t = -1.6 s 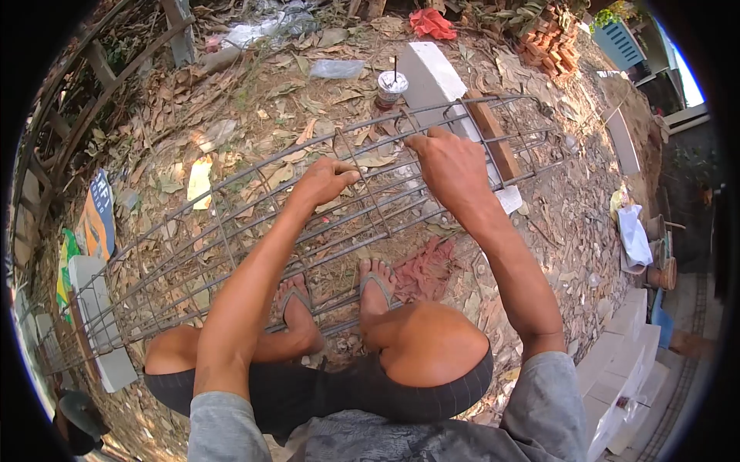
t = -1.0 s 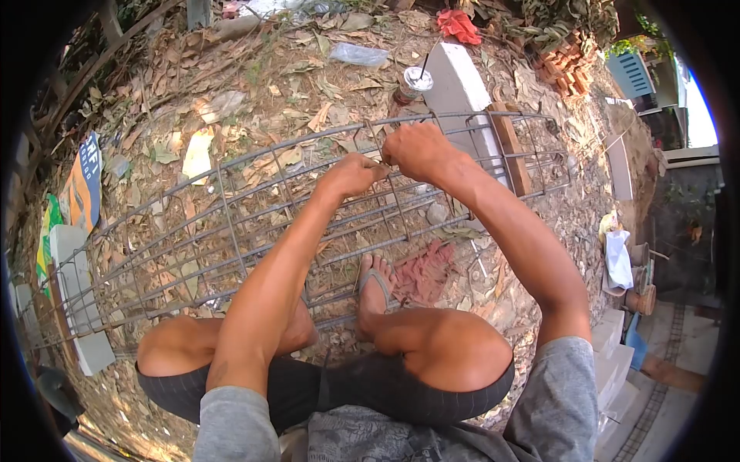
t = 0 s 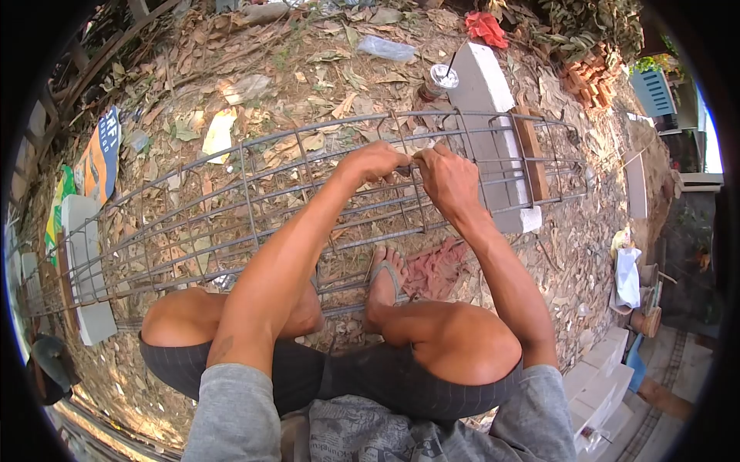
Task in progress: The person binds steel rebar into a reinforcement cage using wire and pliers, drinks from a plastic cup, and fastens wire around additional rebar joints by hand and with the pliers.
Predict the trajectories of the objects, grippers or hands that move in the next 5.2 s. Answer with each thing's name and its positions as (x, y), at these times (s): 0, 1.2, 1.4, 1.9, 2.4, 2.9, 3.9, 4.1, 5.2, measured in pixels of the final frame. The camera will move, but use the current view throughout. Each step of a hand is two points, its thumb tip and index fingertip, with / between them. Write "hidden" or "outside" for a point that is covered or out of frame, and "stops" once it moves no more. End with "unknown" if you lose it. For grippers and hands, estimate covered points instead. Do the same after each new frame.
left hand: (411, 159)/(401, 169) (417, 152)/(410, 170) (419, 153)/(408, 170) (419, 154)/(405, 173) (420, 154)/(404, 172) (418, 168)/(405, 175) (418, 168)/(411, 177) (416, 172)/(403, 174) (404, 174)/(393, 175)
right hand: (425, 162)/(425, 161) (424, 166)/(419, 164) (426, 163)/(422, 160) (423, 161)/(423, 159) (423, 165)/(427, 161) (417, 208)/(416, 196) (372, 219)/(379, 195) (395, 159)/(404, 168) (425, 149)/(430, 157)

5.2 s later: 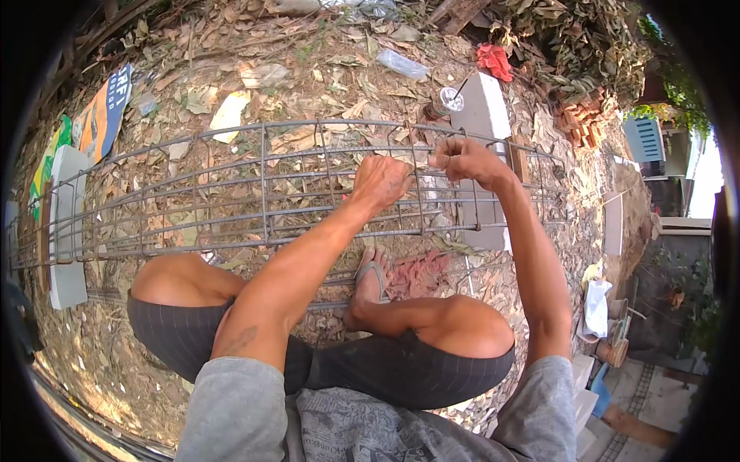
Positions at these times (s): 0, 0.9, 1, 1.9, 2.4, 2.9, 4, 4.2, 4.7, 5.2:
rusty steel pliers: hidden hidden hidden (453, 325) (419, 316) (419, 321) (442, 185) (420, 175) stops
left hand: (411, 179)/(400, 178) (410, 177)/(401, 179) (411, 176)/(401, 179) (413, 177)/(406, 171) (414, 177)/(410, 169) (418, 178)/(413, 171) (404, 175)/(404, 178) stops
right hand: (435, 158)/(437, 167) (425, 175)/(431, 175) (424, 181)/(430, 179) (470, 238)/(461, 223) (425, 325)/(432, 314) (418, 336)/(423, 326) (520, 197)/(488, 163) (503, 186)/(470, 154) (487, 173)/(465, 163) (472, 183)/(492, 185)

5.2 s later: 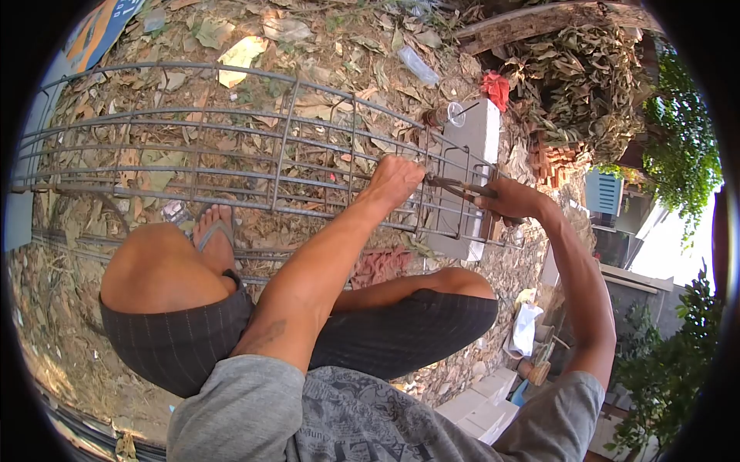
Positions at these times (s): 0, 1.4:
right hand: (477, 201)/(491, 207) (488, 214)/(489, 189)

